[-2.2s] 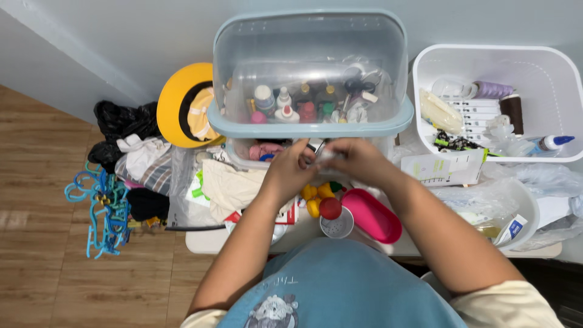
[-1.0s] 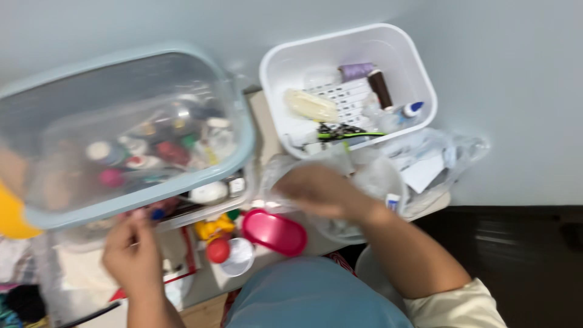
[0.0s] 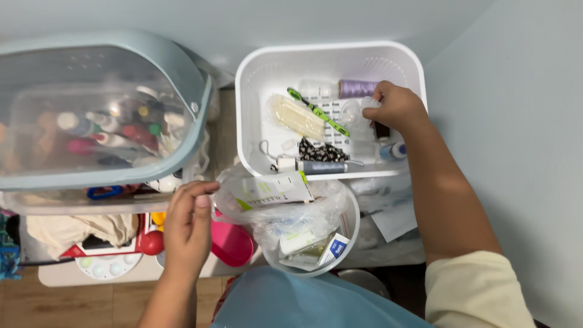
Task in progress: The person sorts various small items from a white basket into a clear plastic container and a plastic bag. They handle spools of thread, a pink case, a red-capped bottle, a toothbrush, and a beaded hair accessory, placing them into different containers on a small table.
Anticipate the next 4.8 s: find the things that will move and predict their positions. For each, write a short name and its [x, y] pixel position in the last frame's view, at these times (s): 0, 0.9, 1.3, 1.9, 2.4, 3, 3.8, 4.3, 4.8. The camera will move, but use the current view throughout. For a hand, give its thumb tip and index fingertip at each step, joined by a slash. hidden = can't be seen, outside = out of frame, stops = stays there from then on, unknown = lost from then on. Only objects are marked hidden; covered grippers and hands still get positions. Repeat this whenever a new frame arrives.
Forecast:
clear plastic funnel-shaped part: [359, 115] [318, 120] [265, 144] [220, 169] [141, 198] [215, 235] [220, 226] stops
green and black toothbrush: [318, 112] [318, 112] [318, 112] [318, 112] [318, 112] [318, 112] [307, 119] [345, 94] [423, 248]
left hand: [202, 197]/[212, 188] [222, 161]/[237, 150] [253, 166]/[246, 140] [216, 195]/[201, 171] [140, 240]/[89, 188] [201, 259]/[194, 218] [210, 232]/[206, 214] [218, 227]/[213, 207] [269, 232]/[274, 208]
right hand: [368, 115]/[377, 103] [345, 114]/[329, 123] [285, 163]/[293, 148] [299, 129]/[291, 128] [319, 133]/[315, 133] [370, 223]/[379, 217] [340, 132]/[342, 133] [368, 124]/[364, 116] [420, 273]/[417, 272]

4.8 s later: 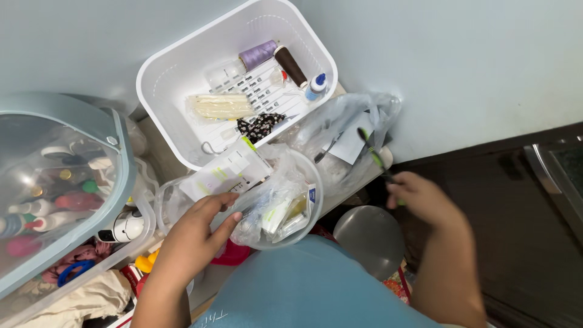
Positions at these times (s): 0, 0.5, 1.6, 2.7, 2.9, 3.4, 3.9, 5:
green and black toothbrush: [380, 164] [413, 152] [434, 157] hidden hidden [326, 153] stops
clear pack of glue sticks: [221, 107] [221, 107] [221, 107] [206, 102] [201, 108] [209, 95] [155, 72] outside
left hand: [237, 217]/[233, 196] [279, 195]/[267, 151] outside [95, 134]/[72, 135] [90, 220]/[80, 219] [103, 230]/[102, 228] [115, 219]/[113, 201] [236, 30]/[221, 15]
right hand: [390, 187]/[388, 188] [460, 193]/[459, 160] [482, 182]/[476, 167] [219, 110]/[214, 87] [225, 115]/[216, 95] [219, 100]/[220, 88] [169, 76]/[166, 61] outside

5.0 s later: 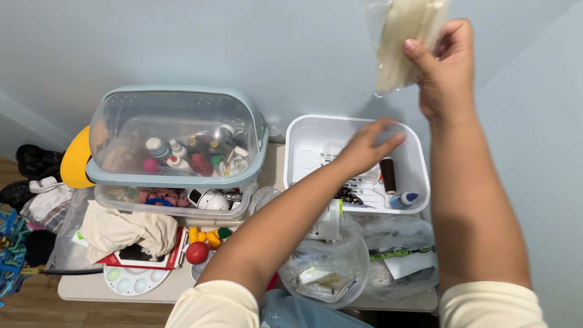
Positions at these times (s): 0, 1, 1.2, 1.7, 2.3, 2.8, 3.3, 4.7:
clear pack of glue sticks: [407, 41] [416, 119] [354, 150] [28, 205] [36, 278] [113, 268] [109, 292] [138, 259]
glue bottle with blue cap: [403, 200] [403, 200] [403, 200] [352, 196] [262, 189] [211, 193] hidden hidden
left hand: [394, 141]/[383, 127] [400, 92]/[384, 74] [356, 135]/[352, 123] outside outside/[16, 263] [75, 265]/[105, 244] [74, 293]/[103, 270] [98, 261]/[127, 240]
right hand: [411, 47]/[436, 38] [424, 105]/[424, 93] [412, 152]/[409, 157] unknown

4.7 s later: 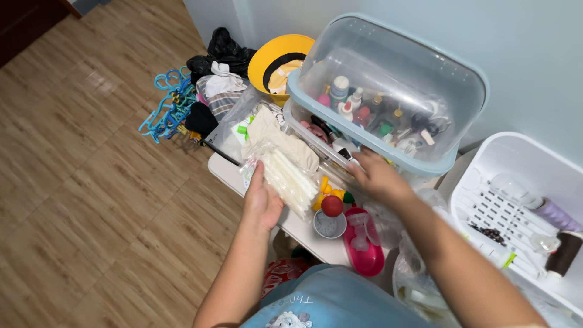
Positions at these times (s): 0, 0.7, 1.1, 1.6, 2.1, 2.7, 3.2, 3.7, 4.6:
clear domed lid with blue rim: [387, 93] [387, 80] [390, 76] [394, 94] [408, 100] stops
clear pack of glue sticks: [285, 179] [324, 128] [324, 132] [331, 137] [343, 144] stops
large dark brown thread spool: [564, 253] [564, 253] [564, 253] [564, 253] [564, 253] [535, 235] outside outside [488, 254]
left hand: [261, 163]/[281, 158] [307, 113]/[319, 110] [311, 88]/[308, 90] [321, 152]/[312, 137] [417, 181]/[421, 189] [428, 197]/[431, 206] [550, 201]/[548, 199] outside [455, 228]/[453, 202]
right hand: [352, 165]/[355, 155] [389, 142]/[398, 136] [387, 137]/[395, 132] [389, 163]/[387, 161] [547, 228]/[540, 224] [530, 244]/[538, 247] outside outside [501, 263]/[512, 251]

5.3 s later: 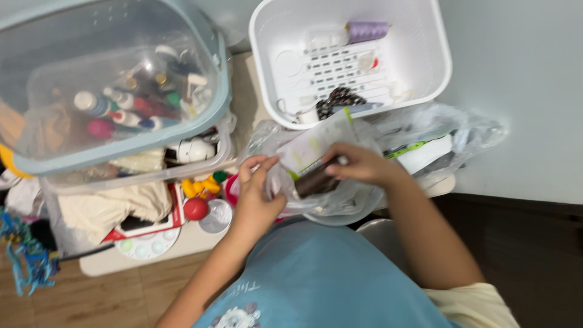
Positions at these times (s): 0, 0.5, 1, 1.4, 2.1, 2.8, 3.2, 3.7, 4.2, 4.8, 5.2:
white and green flat pouch: [314, 146] [300, 157] [474, 94] [437, 151] [409, 156] stops
small clear plastic bottle: [326, 38] [326, 38] [326, 38] [326, 38] [326, 38] [341, 20] [347, 9] [247, 212] [252, 211] [257, 203] [253, 211]
left hand: [280, 196]/[276, 159] [273, 197]/[270, 161] [258, 183]/[247, 161] [314, 176]/[313, 156] [267, 165]/[266, 158] [200, 162]/[198, 163] [156, 164]/[155, 159] [157, 201]/[158, 199] [237, 229]/[233, 216] [259, 227]/[248, 206] [263, 227]/[243, 214]
right hand: [328, 172]/[324, 164] [314, 150]/[303, 137] [490, 103]/[505, 97] [454, 156]/[452, 158] [415, 46]/[416, 47] [320, 42]/[326, 16] [333, 48]/[341, 11] [253, 239]/[243, 193] [275, 215]/[274, 194] [277, 220]/[259, 194] [312, 103]/[311, 94]

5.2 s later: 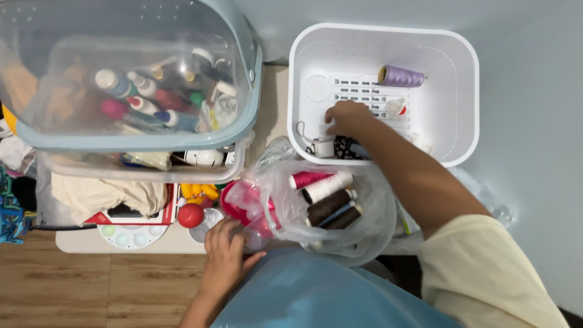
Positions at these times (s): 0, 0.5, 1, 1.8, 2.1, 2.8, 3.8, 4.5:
small translucent plastic piece: hidden [357, 73] [522, 53] outside hidden hidden hidden hidden
small clear cap with red bit: [395, 108] [395, 108] [395, 108] [395, 108] [395, 108] [395, 108] [395, 108] [425, 89]
left hand: [262, 252]/[245, 236] [253, 208]/[239, 206] [331, 151]/[318, 130] [427, 52]/[416, 73] [387, 43]/[376, 48] [299, 185]/[296, 159] [339, 147]/[343, 138] [297, 144]/[297, 136]
right hand: [331, 132]/[331, 122] [359, 75]/[356, 71] [558, 70]/[534, 58] outside [495, 127]/[498, 105] [415, 213]/[415, 208] [431, 113]/[434, 111] [419, 108]/[414, 87]

